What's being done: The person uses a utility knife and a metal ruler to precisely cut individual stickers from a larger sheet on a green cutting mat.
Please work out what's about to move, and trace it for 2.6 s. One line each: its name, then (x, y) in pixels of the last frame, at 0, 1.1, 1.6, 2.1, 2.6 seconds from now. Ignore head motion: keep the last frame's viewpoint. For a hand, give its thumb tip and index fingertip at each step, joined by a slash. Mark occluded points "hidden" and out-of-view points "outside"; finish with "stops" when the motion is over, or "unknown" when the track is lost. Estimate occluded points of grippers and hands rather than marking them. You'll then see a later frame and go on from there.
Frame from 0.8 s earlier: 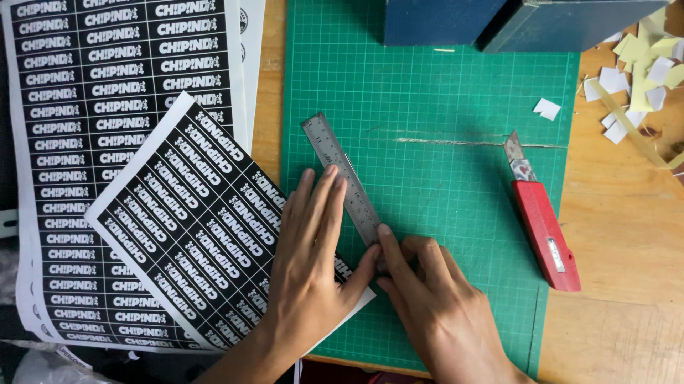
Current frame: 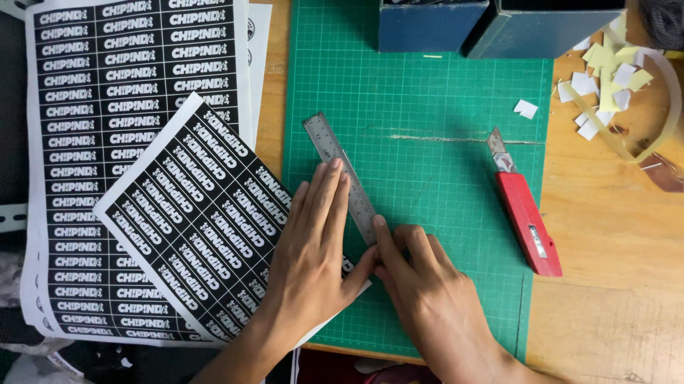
red utility knife: (525, 209) (376, 170) (358, 178) (394, 241) (376, 205)
left hand: (381, 245)/(348, 178) (380, 252)/(352, 195) stops
right hand: (377, 267)/(379, 219) (384, 190)/(375, 158) (391, 227)/(368, 167) (413, 284)/(400, 230) (382, 221)/(363, 163)

